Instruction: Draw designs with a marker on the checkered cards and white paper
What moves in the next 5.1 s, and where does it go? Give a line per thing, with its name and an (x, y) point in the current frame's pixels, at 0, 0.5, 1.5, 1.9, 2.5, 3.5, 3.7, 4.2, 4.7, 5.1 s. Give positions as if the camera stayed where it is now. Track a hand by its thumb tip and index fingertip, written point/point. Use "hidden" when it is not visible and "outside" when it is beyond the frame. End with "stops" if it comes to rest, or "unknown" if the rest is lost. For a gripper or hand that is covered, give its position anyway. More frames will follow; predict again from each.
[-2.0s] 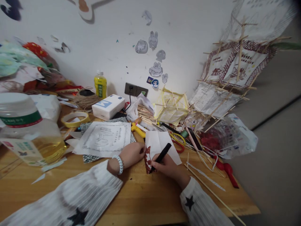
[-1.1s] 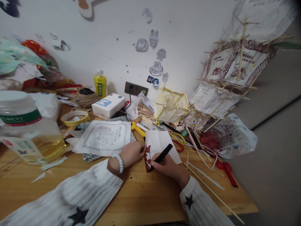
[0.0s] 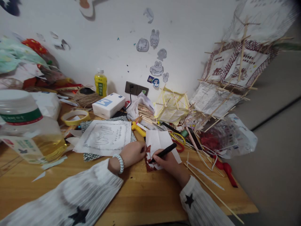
left hand: (145, 152)/(143, 153) (145, 154)/(143, 154) (145, 154)/(144, 154) (144, 154)/(143, 154) (144, 154)/(143, 154) (145, 154)/(144, 154) (145, 154)/(144, 154) (145, 154)/(143, 155) (145, 160)/(144, 161) (144, 156)/(141, 158)

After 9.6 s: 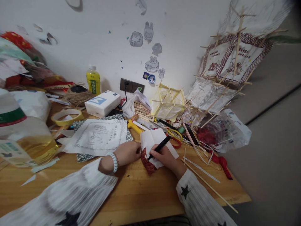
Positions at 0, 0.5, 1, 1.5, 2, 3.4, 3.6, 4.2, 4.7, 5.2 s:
white paper with red design: (156, 144) (156, 144) (156, 143) (156, 143) (156, 144) (153, 143) (151, 143) (150, 143) stops
black marker: (160, 146) (160, 146) (160, 147) (160, 146) (160, 146) hidden (167, 143) (164, 143) (178, 135) (168, 140)
left hand: (141, 153)/(139, 155) (141, 153)/(138, 155) (141, 153)/(138, 156) (141, 153)/(138, 155) (141, 153)/(138, 156) (137, 138)/(136, 143) (136, 135)/(135, 140) (136, 144)/(138, 142) (161, 155)/(161, 147) (165, 152)/(163, 149)

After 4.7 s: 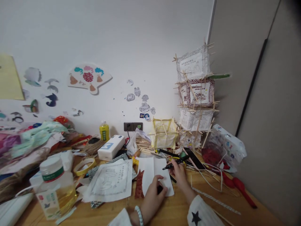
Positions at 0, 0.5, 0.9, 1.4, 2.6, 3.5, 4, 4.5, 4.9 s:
white paper with red design: (151, 176) (151, 176) (151, 176) (151, 176) (153, 174) (160, 176) (159, 175) (163, 185) (134, 180)
black marker: (176, 162) (168, 169) (165, 172) (166, 174) (171, 170) (176, 162) hidden hidden hidden
left hand: (164, 188)/(164, 178) (168, 183)/(167, 180) (167, 182)/(165, 179) (166, 180)/(166, 181) (163, 180)/(158, 164) (159, 179)/(161, 185) (166, 187)/(167, 191) (162, 193)/(163, 180) (166, 195)/(164, 182)
right hand: (171, 159)/(168, 165) (163, 166)/(165, 173) (159, 171)/(163, 177) unknown

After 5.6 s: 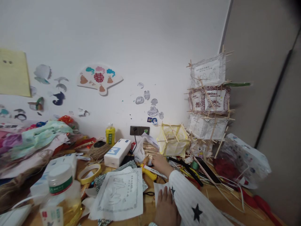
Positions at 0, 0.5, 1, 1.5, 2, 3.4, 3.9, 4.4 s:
white paper with red design: (164, 200) (164, 200) (164, 200) (164, 200) (164, 200) (187, 209) (188, 224) outside
black marker with yellow end: hidden hidden (155, 156) (168, 167) (163, 174) hidden (189, 176) (194, 190)
left hand: (181, 214)/(177, 195) (180, 213)/(179, 192) (178, 206)/(173, 190) (170, 182)/(162, 171) (165, 175)/(165, 170) (175, 191)/(174, 189) outside/(182, 214) outside/(183, 221)
right hand: (151, 167)/(153, 164) (153, 164)/(152, 164) (158, 149)/(156, 150) (182, 159)/(179, 164) (180, 173)/(177, 176) unknown

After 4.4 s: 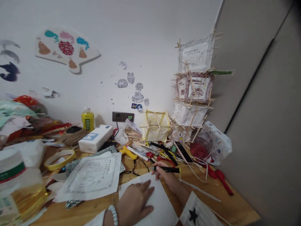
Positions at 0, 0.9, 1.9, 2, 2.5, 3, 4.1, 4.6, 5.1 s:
white paper with red design: (153, 201) (147, 206) stops
black marker with yellow end: (167, 169) (167, 168) (161, 178) (162, 175) (165, 172) (164, 171) (163, 173) (164, 171) (165, 170)
left hand: (153, 209)/(154, 195) (146, 202)/(149, 184) (147, 203)/(149, 183) (147, 202)/(149, 182) (148, 202)/(150, 182) (148, 202)/(150, 183) (148, 203)/(150, 183) (148, 203)/(146, 185) (149, 202)/(146, 185)
right hand: (156, 166)/(153, 166) (155, 165)/(152, 164) (156, 171)/(153, 165) (155, 169)/(154, 165) (153, 170)/(152, 170) (154, 169)/(154, 173) (154, 170)/(155, 175) stops

